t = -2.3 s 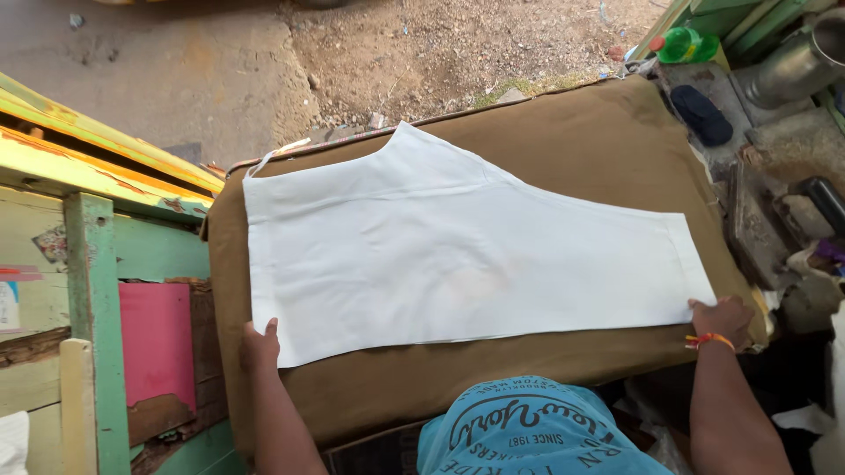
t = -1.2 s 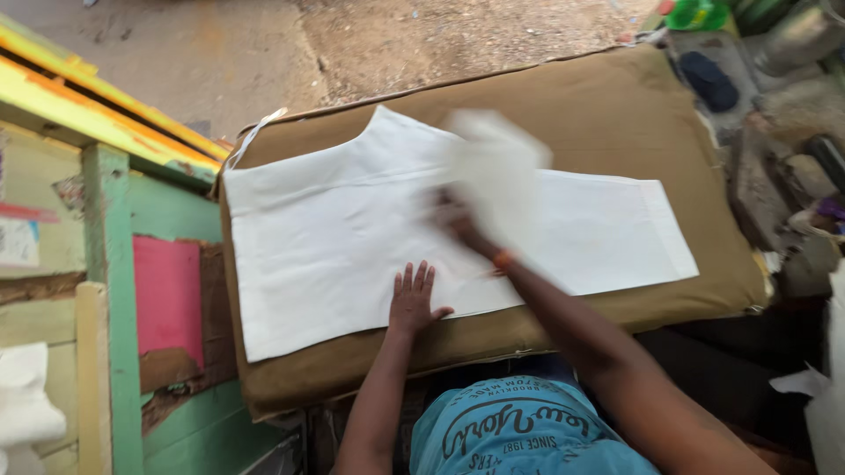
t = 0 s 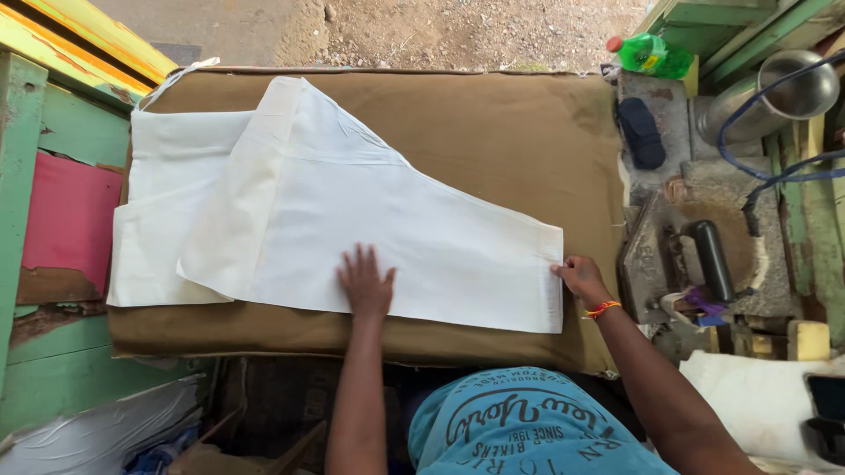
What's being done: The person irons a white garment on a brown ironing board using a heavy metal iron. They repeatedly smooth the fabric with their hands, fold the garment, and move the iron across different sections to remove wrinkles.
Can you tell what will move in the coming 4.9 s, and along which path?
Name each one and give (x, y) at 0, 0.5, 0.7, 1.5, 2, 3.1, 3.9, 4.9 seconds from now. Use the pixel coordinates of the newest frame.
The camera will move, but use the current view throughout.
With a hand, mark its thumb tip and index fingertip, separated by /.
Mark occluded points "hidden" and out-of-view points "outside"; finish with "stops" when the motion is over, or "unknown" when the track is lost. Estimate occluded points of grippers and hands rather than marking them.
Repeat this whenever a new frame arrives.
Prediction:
white drawstring trousers: (317, 218) (324, 214) (324, 214) (324, 214) (324, 214) (323, 224) (298, 201) (298, 201)
heavy metal corded iron: (687, 270) (681, 251) (674, 263) (370, 250) (366, 185) (377, 150) (367, 125) (355, 122)
left hand: (394, 267)/(369, 246) (544, 349)/(551, 317) (521, 341)/(522, 317) (364, 157)/(380, 141) (383, 121)/(397, 113) (337, 107)/(334, 103) (299, 88)/(301, 71) (361, 341)/(357, 317)
right hand: (549, 266)/(561, 275) (684, 233)/(713, 235) (668, 250)/(685, 254) (344, 256)/(365, 243) (341, 186)/(360, 176) (354, 128)/(378, 130) (342, 112)/(364, 103) (335, 122)/(348, 95)

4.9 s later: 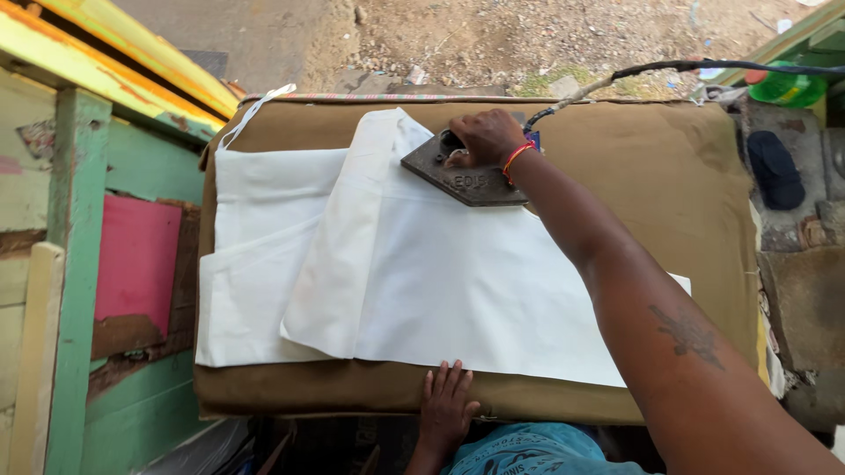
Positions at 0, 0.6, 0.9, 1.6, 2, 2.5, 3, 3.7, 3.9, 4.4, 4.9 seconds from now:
white drawstring trousers: (416, 257) (416, 257) (395, 258) (393, 254) (410, 250) (382, 255) (371, 263) (411, 280) (421, 272) (436, 271) (436, 271)
heavy metal corded iron: (469, 165) (475, 238) (468, 333) (438, 162) (435, 147) (432, 157) (424, 151) (441, 344) (455, 364) (508, 265) (486, 182)
left hand: (478, 402)/(468, 373) (375, 363)/(375, 357) (335, 268)/(301, 253) (365, 262)/(361, 263) (392, 303)/(381, 290) (336, 317)/(331, 316) (341, 323)/(335, 313) (374, 325)/(368, 314) (388, 327)/(385, 313) (451, 354)/(451, 337) (480, 404)/(476, 392)
right hand: (449, 167)/(462, 135) (466, 218)/(473, 205) (477, 338)/(476, 331) (426, 140)/(425, 136) (422, 130)/(409, 116) (433, 134)/(426, 131) (430, 130)/(425, 127) (427, 356)/(428, 332) (437, 377)/(442, 352) (494, 253)/(503, 233) (492, 165)/(485, 139)

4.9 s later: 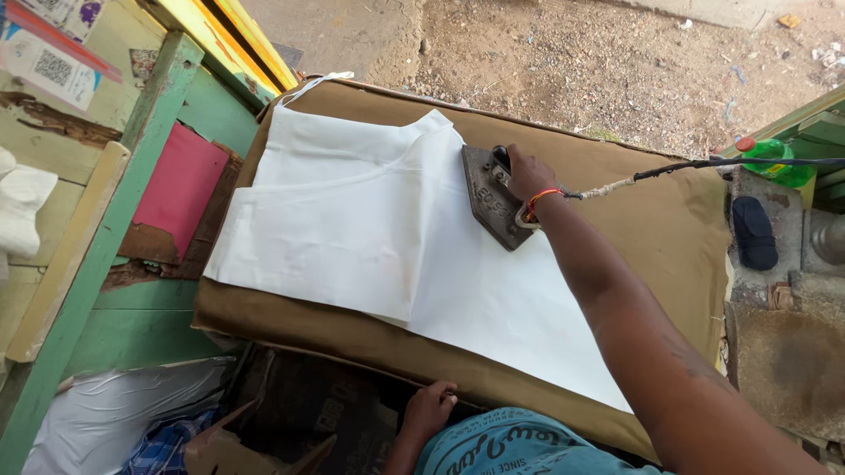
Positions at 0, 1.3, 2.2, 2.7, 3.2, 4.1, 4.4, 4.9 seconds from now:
heavy metal corded iron: (502, 191) (550, 246) (622, 371) (643, 327) (624, 389) (645, 288) (637, 296) (628, 395)
left hand: (454, 398)/(452, 388) (387, 348)/(381, 352) (427, 460)/(419, 463) (490, 400)/(491, 394) (421, 354)/(424, 358) (414, 341)/(415, 345) (408, 324)/(419, 320) (392, 333)/(382, 327)
right hand: (510, 177)/(509, 153) (553, 230)/(562, 215) (604, 374)/(623, 361) (645, 317)/(671, 312) (630, 399)/(643, 388) (654, 283)/(669, 270) (643, 293)/(657, 273) (639, 422)/(639, 403)

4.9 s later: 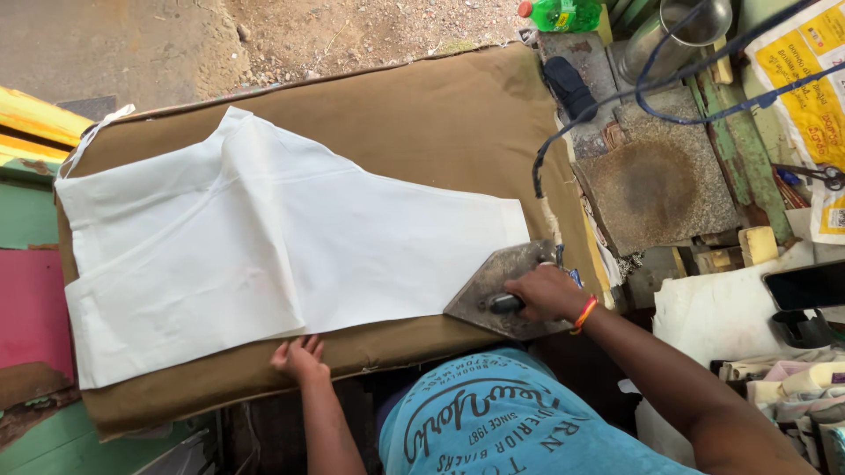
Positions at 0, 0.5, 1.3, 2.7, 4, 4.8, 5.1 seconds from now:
white drawstring trousers: (284, 237) (267, 235) (131, 256) (235, 233) (292, 228) (277, 221) (277, 221)
heavy metal corded iron: (508, 294) (449, 254) (212, 275) (309, 221) (360, 282) (407, 184) (446, 224)
left hand: (295, 338)/(286, 337) (269, 312)/(264, 309) (21, 208)/(10, 195) (222, 304)/(214, 297) (135, 321)/(111, 324) (275, 348)/(274, 352) (361, 400)/(357, 405)
right hand: (524, 313)/(519, 297) (449, 248)/(472, 239) (226, 277)/(226, 273) (319, 207)/(316, 201) (368, 281)/(387, 239) (406, 171)/(395, 135) (443, 208)/(442, 176)

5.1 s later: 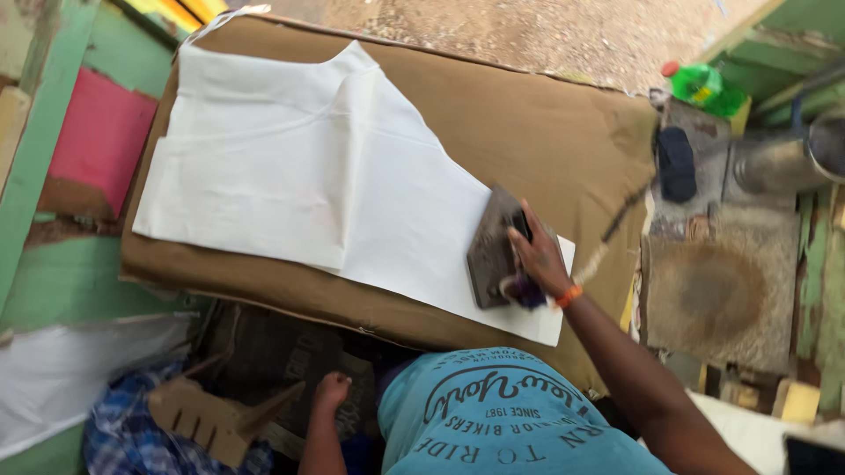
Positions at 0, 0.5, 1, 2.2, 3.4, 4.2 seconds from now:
white drawstring trousers: (350, 178) (350, 178) (350, 178) (351, 180) (343, 185) (334, 154)
heavy metal corded iron: (508, 251) (596, 279) (656, 298) (685, 288) stops
left hand: (355, 373)/(349, 375) (273, 310)/(274, 310) (236, 249)/(239, 247) (312, 265)/(317, 265) (149, 207)/(132, 200) (400, 262)/(394, 228)
right hand: (512, 233)/(523, 202) (611, 256)/(615, 226) (676, 295)/(689, 283) (583, 303)/(562, 293) (567, 307)/(578, 318) (505, 261)/(533, 232)

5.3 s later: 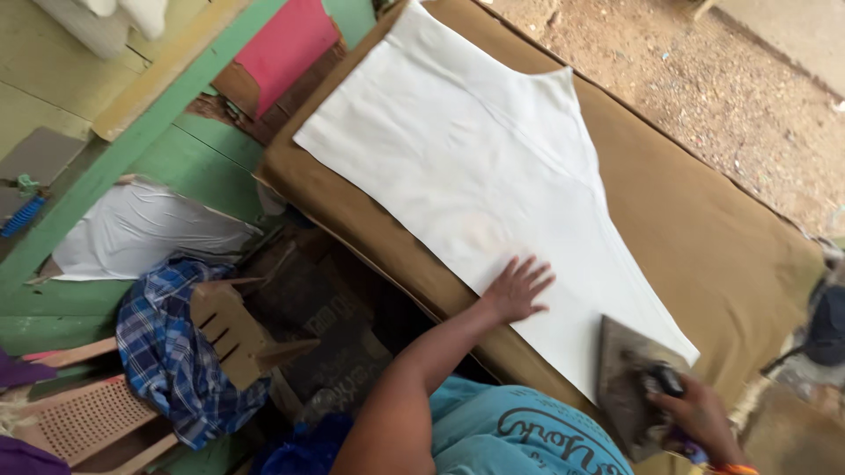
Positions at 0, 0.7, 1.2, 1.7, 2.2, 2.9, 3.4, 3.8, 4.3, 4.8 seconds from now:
heavy metal corded iron: (643, 385) (432, 214) (368, 146) (451, 250) (506, 280) (391, 183) (451, 141) (481, 130) (466, 278) (537, 197)
left hand: (545, 306)/(552, 272) (348, 143)/(347, 122) (303, 229)/(289, 214) (322, 300)/(319, 318) (346, 180)/(344, 193) (311, 195)/(318, 202) (299, 201)/(307, 215) (299, 195)/(307, 210) (298, 186)/(303, 202) (288, 186)/(295, 202)
right hand: (650, 393)/(661, 388) (428, 215)/(441, 209) (366, 146)/(372, 128) (458, 249)/(458, 245) (507, 282)/(527, 274) (394, 186)/(391, 180) (461, 131)/(463, 130) (494, 122)/(498, 111) (474, 297)/(476, 291) (540, 188)/(563, 172)

